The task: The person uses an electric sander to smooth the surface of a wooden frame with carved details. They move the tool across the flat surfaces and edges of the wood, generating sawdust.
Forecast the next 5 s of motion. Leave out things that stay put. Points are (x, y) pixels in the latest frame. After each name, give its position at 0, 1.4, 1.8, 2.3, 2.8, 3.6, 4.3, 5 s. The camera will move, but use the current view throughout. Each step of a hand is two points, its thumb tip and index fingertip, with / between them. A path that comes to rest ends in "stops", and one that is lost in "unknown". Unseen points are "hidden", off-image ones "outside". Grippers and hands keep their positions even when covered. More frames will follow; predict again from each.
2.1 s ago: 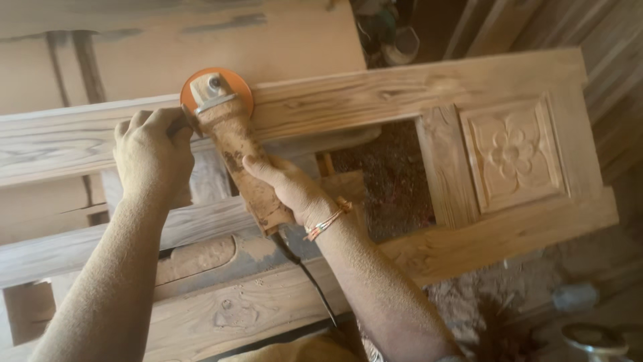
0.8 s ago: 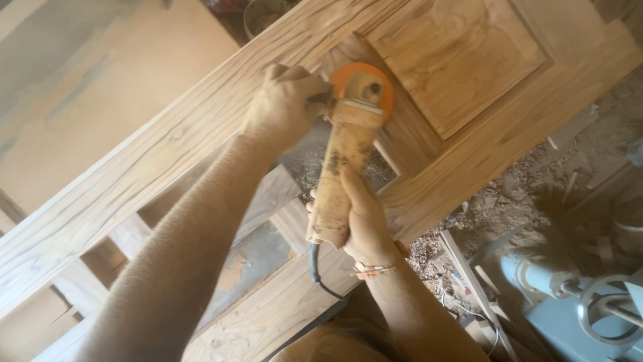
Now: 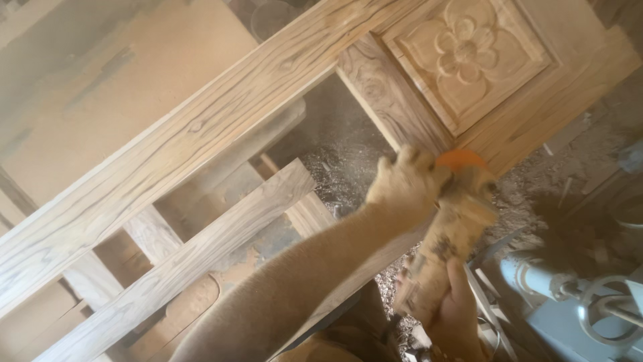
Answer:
electric sander with orange disc: (452, 236) (315, 175) (387, 237) (467, 300) (393, 250) (329, 170) (502, 334) (341, 273)
left hand: (415, 204)/(433, 174) (281, 134)/(289, 121) (369, 190)/(367, 186) (445, 274)/(458, 252) (379, 206)/(383, 199) (307, 125)/(309, 117) (469, 299)/(503, 278) (308, 230)/(313, 216)
right hand: (459, 259)/(427, 249) (309, 197)/(299, 192) (382, 270)/(363, 255) (419, 292)/(408, 279) (383, 281)/(372, 266) (318, 200)/(310, 195) (485, 359)/(467, 330) (321, 317)/(319, 291)

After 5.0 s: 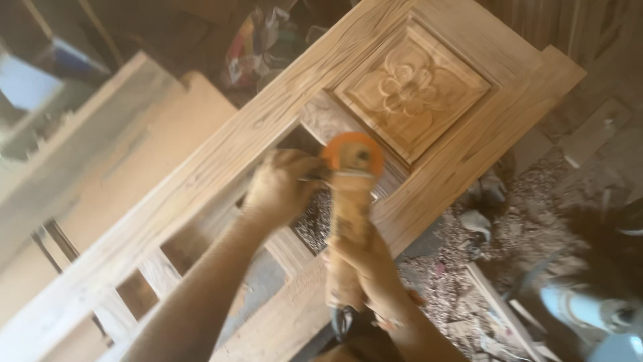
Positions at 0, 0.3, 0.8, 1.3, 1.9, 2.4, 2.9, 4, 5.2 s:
electric sander with orange disc: (351, 213) (283, 192) (268, 191) (322, 207) (451, 224) (446, 194) (364, 52) (246, 156) (375, 159)
left hand: (319, 180)/(323, 170) (250, 167)/(253, 146) (235, 164)/(240, 144) (291, 177)/(299, 156) (425, 185)/(423, 178) (421, 155)/(423, 148) (331, 31)/(331, 21) (218, 163)/(217, 162) (338, 178)/(337, 175)
right hand: (333, 245)/(334, 233) (265, 224)/(270, 212) (249, 217)/(255, 207) (305, 235)/(310, 223) (437, 253)/(425, 243) (436, 213)/(426, 202) (357, 50)/(355, 40) (247, 163)/(257, 173) (401, 168)/(397, 173)

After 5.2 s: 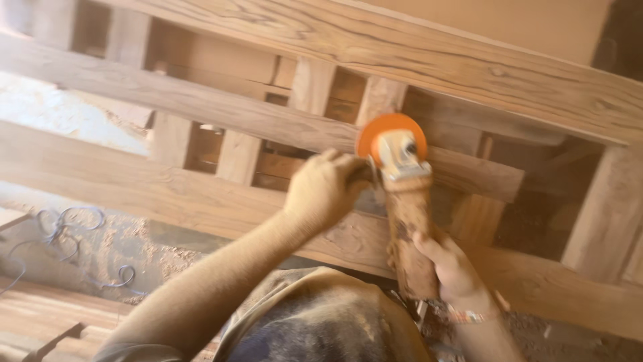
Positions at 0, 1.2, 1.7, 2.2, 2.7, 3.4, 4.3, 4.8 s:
electric sander with orange disc: (408, 203) (486, 205) (353, 175) (286, 147) (486, 195) (489, 255) (456, 172) (467, 223)
left hand: (368, 180)/(366, 173) (446, 172)/(455, 152) (307, 148)/(319, 146) (247, 122)/(249, 118) (463, 149)/(467, 141) (466, 212)/(478, 200) (438, 121)/(440, 112) (456, 179)/(461, 169)
right hand: (419, 234)/(397, 223) (497, 226)/(460, 227) (363, 200)/(344, 205) (298, 176)/(287, 183) (487, 215)/(455, 212) (489, 282)/(455, 268) (461, 195)/(434, 193) (468, 249)/(439, 234)

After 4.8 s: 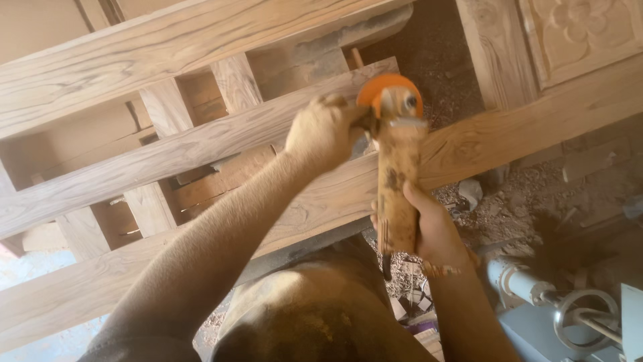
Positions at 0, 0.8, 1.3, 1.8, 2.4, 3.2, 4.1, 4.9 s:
electric sander with orange disc: (399, 162) (472, 196) (426, 209) (334, 237) (492, 221) (607, 160) (363, 36) (564, 48)
left hand: (364, 131)/(367, 119) (431, 176)/(435, 152) (369, 208)/(375, 187) (287, 249)/(284, 227) (453, 207)/(452, 185) (562, 130)/(564, 114) (314, 21)/outside (527, 2)/outside
right hand: (410, 184)/(385, 185) (488, 222)/(460, 224) (446, 229)/(428, 237) (354, 260)/(334, 250) (505, 237)/(478, 237) (592, 212)/(577, 184) (380, 57)/(361, 59) (578, 63)/(542, 68)

